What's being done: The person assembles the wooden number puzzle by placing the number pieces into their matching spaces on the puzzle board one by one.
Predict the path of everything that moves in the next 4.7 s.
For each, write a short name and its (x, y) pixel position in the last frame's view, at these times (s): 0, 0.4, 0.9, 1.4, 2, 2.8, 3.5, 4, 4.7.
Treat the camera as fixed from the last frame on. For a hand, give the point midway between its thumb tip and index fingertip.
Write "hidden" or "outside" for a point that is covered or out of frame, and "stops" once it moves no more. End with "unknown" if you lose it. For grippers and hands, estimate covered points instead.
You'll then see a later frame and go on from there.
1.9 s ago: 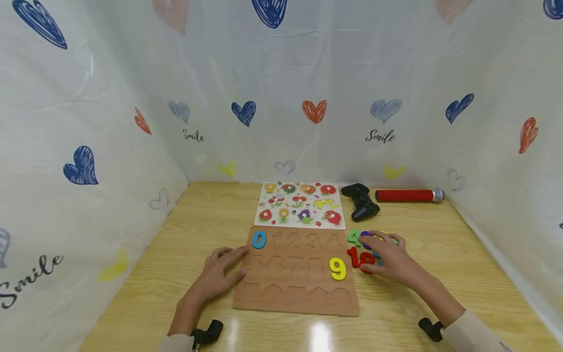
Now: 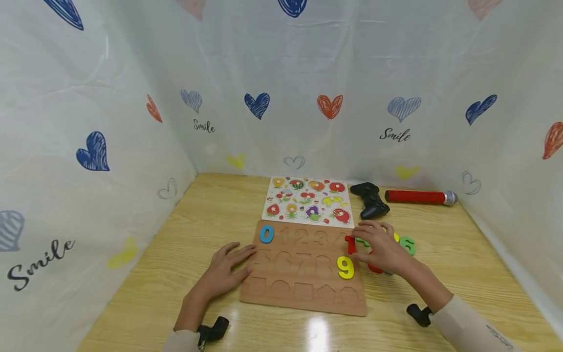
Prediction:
red number 1 piece: (351, 244) (342, 239) (329, 236) (317, 233) (307, 233) (296, 232) (287, 235) stops
right hand: (350, 250) (341, 245) (328, 240) (315, 238) (305, 237) (293, 237) (284, 239) (281, 240) (293, 239)

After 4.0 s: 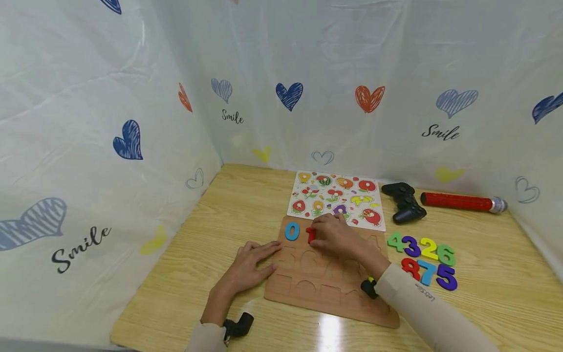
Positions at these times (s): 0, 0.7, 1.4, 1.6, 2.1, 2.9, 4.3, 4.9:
right hand: (307, 239) (320, 239) (357, 252) (364, 255) (390, 258) (417, 256) (428, 251) (429, 252)

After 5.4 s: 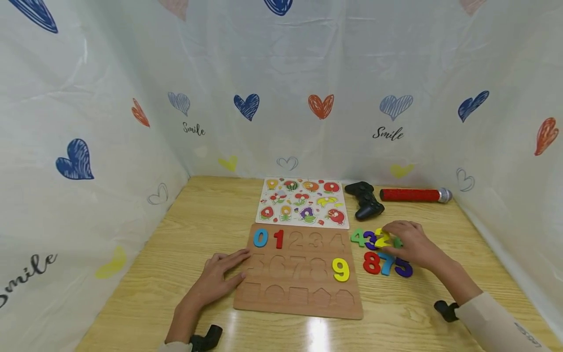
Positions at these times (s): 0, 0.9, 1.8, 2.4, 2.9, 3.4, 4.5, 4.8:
yellow number 2 piece: (383, 238) (368, 239) (349, 239) (340, 238) (329, 238) (322, 238) (308, 238) (306, 238)
right hand: (381, 243) (367, 244) (348, 244) (339, 243) (329, 244) (321, 244) (307, 245) (304, 245)

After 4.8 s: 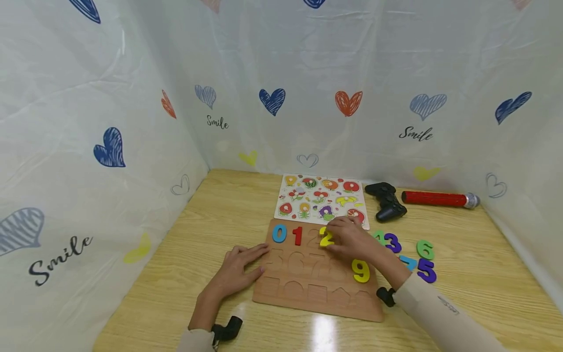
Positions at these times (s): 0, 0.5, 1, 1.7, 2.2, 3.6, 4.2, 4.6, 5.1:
yellow number 2 piece: (326, 237) (320, 237) stops
right hand: (323, 243) (317, 242) (314, 242) (313, 242) (330, 243) (379, 244) (391, 246) stops

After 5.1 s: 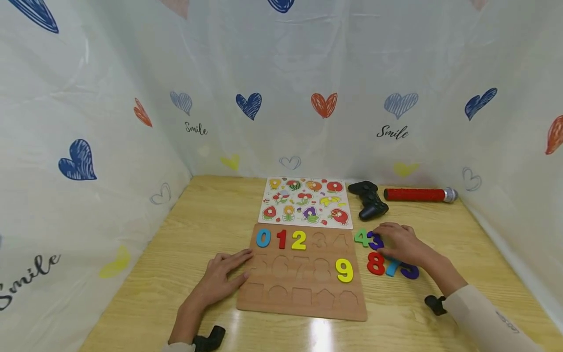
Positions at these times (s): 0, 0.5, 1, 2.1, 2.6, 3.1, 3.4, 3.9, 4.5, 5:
purple number 3 piece: (376, 240) (378, 237) (376, 238) (363, 238) (358, 239) (349, 238) (344, 238) (337, 237) (330, 238) (324, 238)
right hand: (374, 244) (378, 242) (375, 243) (362, 243) (357, 244) (348, 245) (343, 244) (335, 244) (329, 244) (322, 243)

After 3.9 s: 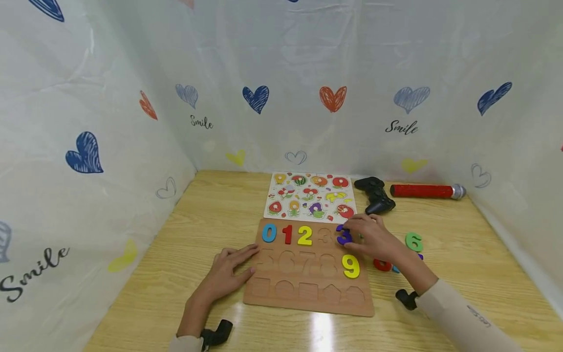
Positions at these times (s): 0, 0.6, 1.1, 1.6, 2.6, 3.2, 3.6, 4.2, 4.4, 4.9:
purple number 3 piece: (344, 234) (337, 235) (331, 234) (327, 235) stops
right hand: (342, 240) (335, 240) (328, 239) (325, 241) (324, 241) (331, 239) (346, 244) (361, 243) (364, 241) (369, 238)

